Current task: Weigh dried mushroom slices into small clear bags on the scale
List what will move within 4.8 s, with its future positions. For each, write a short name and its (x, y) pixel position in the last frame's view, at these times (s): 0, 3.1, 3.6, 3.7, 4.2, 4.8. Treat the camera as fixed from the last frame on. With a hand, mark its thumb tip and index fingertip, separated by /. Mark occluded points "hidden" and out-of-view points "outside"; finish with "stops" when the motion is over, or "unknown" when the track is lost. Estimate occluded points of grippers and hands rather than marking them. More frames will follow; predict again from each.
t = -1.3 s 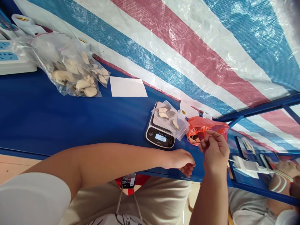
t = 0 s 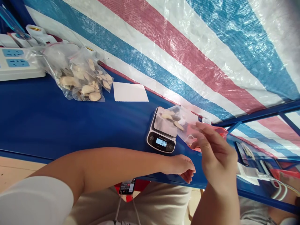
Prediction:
small clear bag of thin mushroom slices: (178, 122) (178, 117) (106, 76) stops
left hand: (196, 173)/(193, 173) (193, 179)/(195, 176) unknown
right hand: (201, 134)/(199, 126) (196, 119)/(193, 117) (105, 42)/(95, 16) (112, 36)/(108, 9) (215, 156)/(213, 158) (200, 138)/(206, 137)

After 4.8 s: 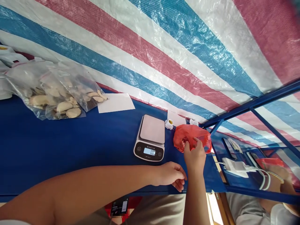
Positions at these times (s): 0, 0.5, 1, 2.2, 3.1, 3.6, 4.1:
red plastic carrier bag: (191, 137) (190, 148) (192, 161) (220, 165) (206, 157) stops
large clear zip bag: (34, 86) (34, 86) (34, 86) (34, 86) (34, 86) (34, 86) (45, 83)
small clear zip bag: (65, 100) (65, 100) (65, 100) (65, 100) (65, 100) (65, 100) (71, 101)
left hand: (184, 182)/(185, 179) (191, 188)/(188, 186) (185, 200)/(182, 198) (221, 132)/(210, 141) (160, 147)/(155, 150) (57, 151)/(56, 140) (69, 99)/(24, 78)
right hand: (187, 142)/(193, 139) (185, 171)/(183, 166) (204, 177)/(199, 165) (253, 154)/(242, 147) (194, 197)/(191, 190) (178, 170)/(177, 164) (178, 172)/(176, 166)

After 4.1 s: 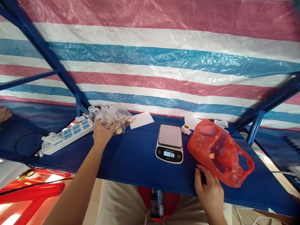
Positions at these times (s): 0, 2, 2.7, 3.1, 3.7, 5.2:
large clear zip bag: (106, 118) hidden (186, 163) (187, 164) (187, 172) (210, 184)
small clear zip bag: (117, 125) hidden (171, 173) (152, 159) (131, 144) (131, 144)
right hand: (197, 171)/(198, 167) (201, 185)/(198, 168) (190, 173)/(188, 164) (191, 175)/(190, 164) (189, 181)/(187, 171) (219, 199)/(213, 182)

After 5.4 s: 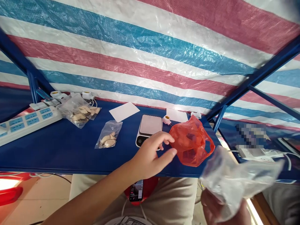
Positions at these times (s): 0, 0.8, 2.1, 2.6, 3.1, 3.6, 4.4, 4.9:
red plastic carrier bag: (191, 142) (173, 142) (182, 143) (183, 144) (184, 143) (185, 144) (186, 145) (183, 142)
large clear zip bag: (237, 181) (196, 135) (188, 137) (185, 140) (184, 139) (182, 139) (185, 134) (173, 152)
left hand: (176, 153)/(176, 145) (168, 132)/(169, 132) (170, 139)/(175, 126) (172, 143)/(170, 139) (172, 142)/(177, 134) (172, 141)/(178, 131) (167, 132)/(170, 127) (169, 139)/(166, 125)
right hand: (247, 199)/(232, 180) (200, 144)/(201, 138) (196, 136)/(194, 133) (186, 145)/(183, 137) (184, 144)/(179, 137) (189, 138)/(186, 138) (197, 130)/(198, 129) unknown

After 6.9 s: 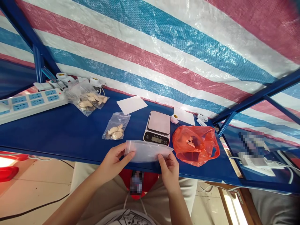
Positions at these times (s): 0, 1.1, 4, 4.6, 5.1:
large clear zip bag: (148, 151) (118, 92) (137, 114) stops
small clear zip bag: (116, 127) (116, 127) (125, 133) (183, 159) (197, 166)
left hand: (135, 153)/(136, 152) (110, 102)/(110, 94) (128, 142)/(122, 127) (192, 161)/(187, 129) (195, 159)/(202, 157)

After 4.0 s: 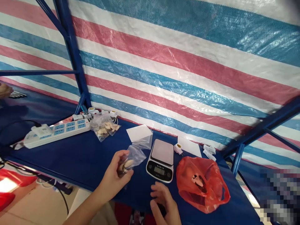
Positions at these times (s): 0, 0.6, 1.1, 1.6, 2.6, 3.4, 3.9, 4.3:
small clear zip bag: (131, 159) (185, 194) (201, 207) outside (211, 179) (211, 180) (212, 180) (222, 183)
left hand: (133, 169)/(130, 153) (190, 193)/(185, 159) (192, 191)/(200, 190) (198, 202)/(203, 178) (196, 164)/(197, 158) (193, 164)/(195, 156) (195, 167)/(197, 158) (191, 166)/(193, 158)

